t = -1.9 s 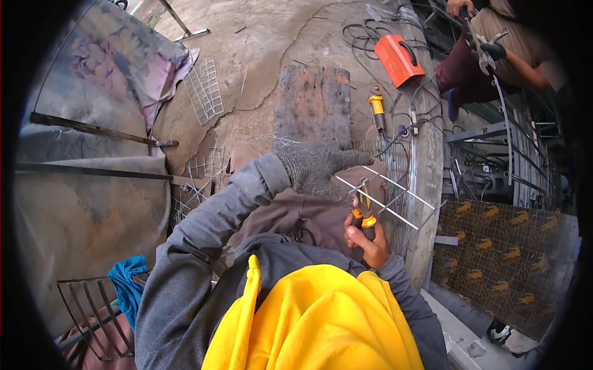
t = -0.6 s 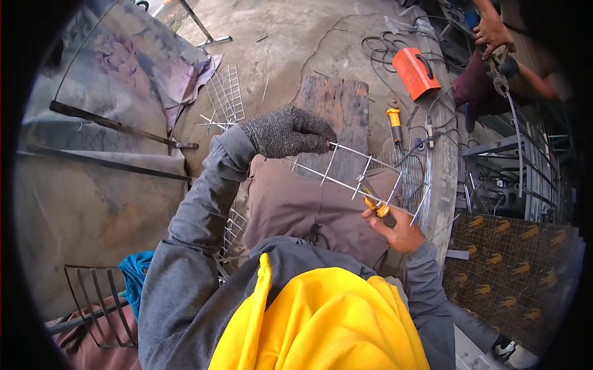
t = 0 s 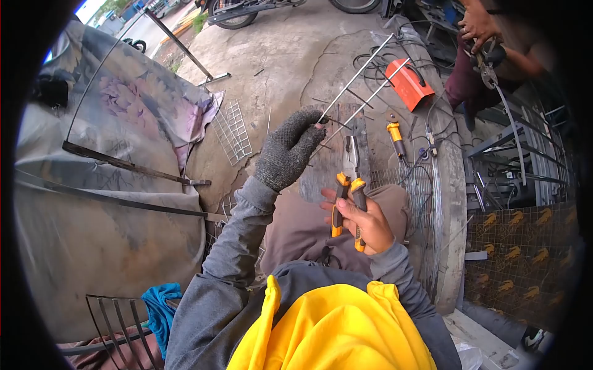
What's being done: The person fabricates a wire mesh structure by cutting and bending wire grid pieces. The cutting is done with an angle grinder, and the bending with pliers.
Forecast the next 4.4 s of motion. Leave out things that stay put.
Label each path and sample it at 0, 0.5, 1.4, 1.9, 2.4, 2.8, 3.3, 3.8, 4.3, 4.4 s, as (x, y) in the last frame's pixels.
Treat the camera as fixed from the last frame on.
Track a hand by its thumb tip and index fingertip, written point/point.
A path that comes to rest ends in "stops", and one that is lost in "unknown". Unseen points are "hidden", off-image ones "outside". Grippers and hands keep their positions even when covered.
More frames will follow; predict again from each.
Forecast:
tapered wire mesh strip: (332, 125) (341, 124) (340, 121) (338, 122) (336, 123) (346, 126) (335, 144) (335, 181) (312, 118) (310, 118)
yellow and black pliers: (350, 187) (362, 173) (363, 171) (352, 179) (354, 178) (354, 173) (357, 194) (355, 220) (362, 204) (361, 205)
left hand: (320, 129)/(320, 119) (322, 136)/(324, 128) (316, 135)/(325, 140) (315, 127)/(321, 143) (309, 136)/(319, 150) (314, 139)/(324, 155) (325, 151)/(312, 144) (304, 156)/(342, 166) (327, 120)/(349, 110) (313, 112)/(343, 104)
right hand: (342, 199)/(334, 184) (366, 185)/(333, 164) (367, 180)/(334, 169) (355, 201)/(318, 171) (337, 204)/(333, 177) (337, 193)/(334, 178) (344, 208)/(337, 193) (344, 230)/(345, 217) (348, 214)/(354, 195) (348, 214)/(353, 196)

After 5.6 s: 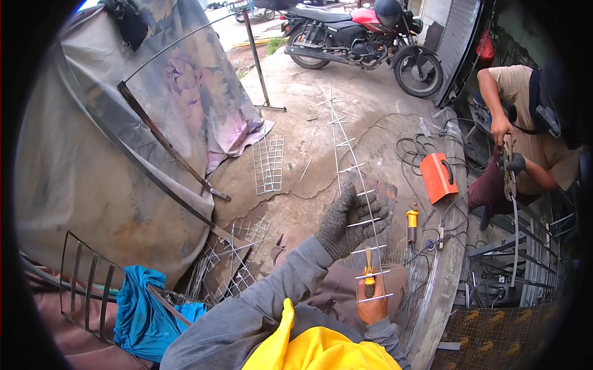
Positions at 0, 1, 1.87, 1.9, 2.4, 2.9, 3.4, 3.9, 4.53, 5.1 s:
tapered wire mesh strip: (357, 190) (350, 204) (356, 212) (356, 212) (356, 213) (353, 209) (349, 209) (347, 208) (337, 208) (335, 207)
yellow and black pliers: (369, 277) (365, 279) (356, 281) (356, 281) (356, 280) (357, 277) (351, 280) (350, 280) (350, 277) (374, 281)
left hand: (349, 186)/(374, 195) (342, 188)/(364, 199) (353, 205)/(360, 215) (353, 205)/(360, 215) (363, 214)/(372, 214) (363, 220)/(366, 216) (357, 220)/(361, 218) (344, 209)/(358, 218) (333, 208)/(349, 217) (333, 197)/(349, 197)
right hand: (361, 283)/(367, 273) (352, 292)/(352, 288) (345, 293)/(348, 282) (344, 294)/(347, 282) (342, 294)/(345, 284) (351, 288)/(356, 278) (336, 297)/(337, 291) (337, 300)/(336, 291) (336, 296)/(336, 288) (362, 298)/(363, 285)

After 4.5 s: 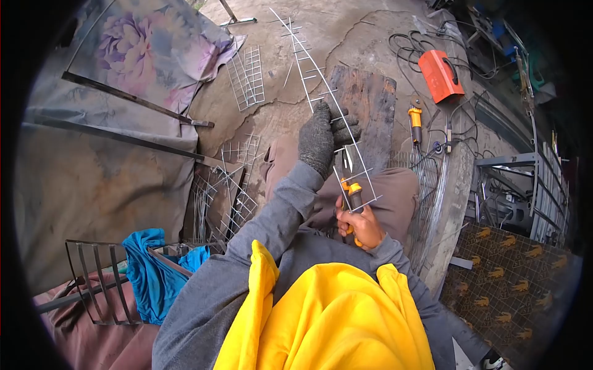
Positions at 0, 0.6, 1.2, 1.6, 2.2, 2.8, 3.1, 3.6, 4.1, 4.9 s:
tapered wire mesh strip: (322, 104) (317, 100) (369, 91) (379, 99) (377, 111) (409, 109) (416, 116) (404, 110) (409, 116) (404, 114)
yellow and black pliers: (352, 189) (382, 193) (363, 200) (366, 198) (372, 194) (374, 199) (373, 201) (368, 199) (359, 199) (356, 201)
left hand: (318, 104)/(341, 113) (312, 88)/(336, 86) (348, 97)/(377, 104) (371, 132)/(374, 115) (368, 172)/(369, 143) (363, 166)/(371, 136) (357, 171)/(364, 161) (356, 152)/(362, 170) (347, 152)/(345, 171) (342, 158)/(339, 177)
right hand: (338, 214)/(337, 205) (369, 215)/(369, 197) (356, 226)/(348, 213) (355, 224)/(348, 213) (360, 214)/(354, 205) (369, 228)/(355, 211) (367, 230)/(353, 214) (359, 217)/(352, 212) (352, 223)/(343, 212) (348, 227)/(341, 212)

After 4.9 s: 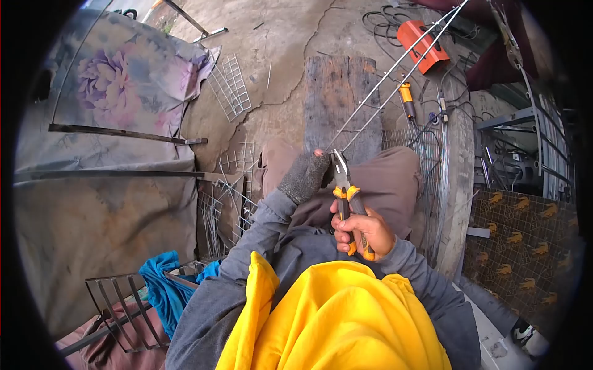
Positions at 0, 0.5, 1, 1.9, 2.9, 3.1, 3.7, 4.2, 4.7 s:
tapered wire mesh strip: (382, 92) (306, 102) (301, 154) (325, 147) (319, 76) (354, 64) (401, 52) (433, 67) (437, 76)
yellow and black pliers: (347, 194) (326, 193) (356, 190) (362, 184) (360, 187) (363, 185) (426, 133) (421, 126) (414, 131)
left hand: (326, 152)/(329, 171) (308, 157)/(322, 167) (289, 173)/(293, 161) (280, 165)/(294, 153) (298, 24)/(304, 21) outside outside (466, 14)/(458, 22) (430, 59)/(413, 29)
right hand: (343, 222)/(334, 208) (325, 213)/(314, 208) (351, 215)/(345, 199) (355, 203)/(350, 192) (352, 206)/(350, 191) (356, 205)/(352, 189) (414, 151)/(430, 136) (410, 152)/(416, 154) (404, 154)/(426, 146)

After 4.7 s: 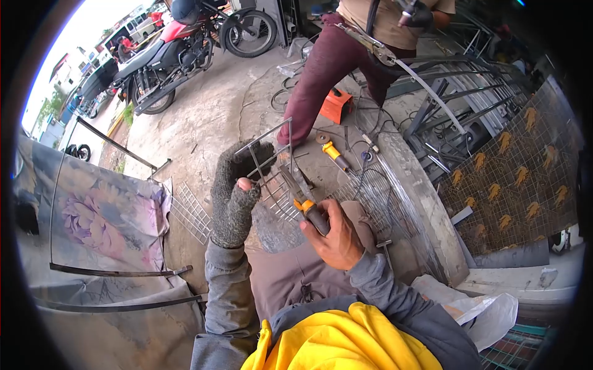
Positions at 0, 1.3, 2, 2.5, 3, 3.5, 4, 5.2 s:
tapered wire mesh strip: (273, 171) (289, 171) (273, 186) (271, 182) (281, 176) (304, 179) (304, 179) (291, 162)
yellow and black pliers: (304, 203) (311, 216) (301, 218) (301, 215) (320, 213) (323, 211) (326, 210) (300, 168)
left hand: (248, 176)/(251, 143) (279, 191)/(278, 183) (294, 200)/(270, 191) (260, 186)/(264, 187) (265, 184)/(273, 182) (278, 192)/(283, 191) (287, 193)/(284, 187) (299, 168)/(272, 152)
right hand: (305, 225)/(320, 208) (306, 246)/(303, 236) (291, 238)/(293, 222) (297, 236)/(303, 221) (315, 241)/(318, 212) (314, 236)/(317, 214) (316, 234)/(317, 216) (288, 221)/(300, 188)

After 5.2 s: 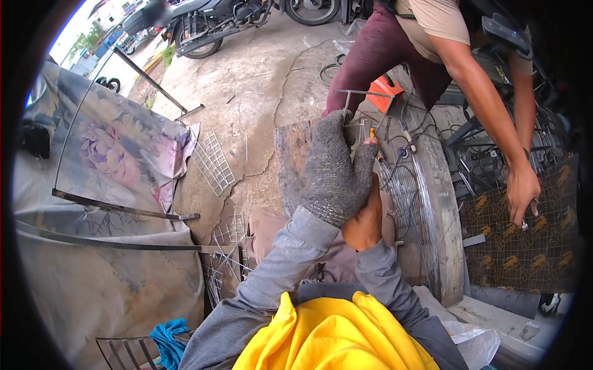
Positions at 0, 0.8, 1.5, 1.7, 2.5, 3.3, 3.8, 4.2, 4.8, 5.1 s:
tapered wire mesh strip: (363, 134) (332, 147) (346, 157) (337, 150) (344, 154) (354, 145) (327, 146) (323, 145) (336, 150) (345, 154)
yellow and black pliers: (363, 143) (336, 179) (332, 189) (337, 185) (348, 184) (365, 187) (371, 196) (363, 221) (359, 196) (360, 193)
left hand: (370, 143)/(344, 118) (329, 119)/(339, 121) (341, 105)/(360, 103) (326, 98)/(343, 104) (343, 102)/(350, 95) (346, 163)/(347, 155) (315, 142)/(322, 146) (305, 142)/(316, 146) (313, 153)/(321, 163) (322, 159)/(326, 166)
right hand: (336, 194)/(358, 163) (332, 205)/(337, 185) (325, 217)/(332, 196) (331, 210)/(330, 198) (333, 209)/(333, 197) (352, 215)/(343, 198) (372, 209)/(379, 192) (367, 234)/(345, 213) (346, 212)/(344, 202) (346, 213)/(347, 193)

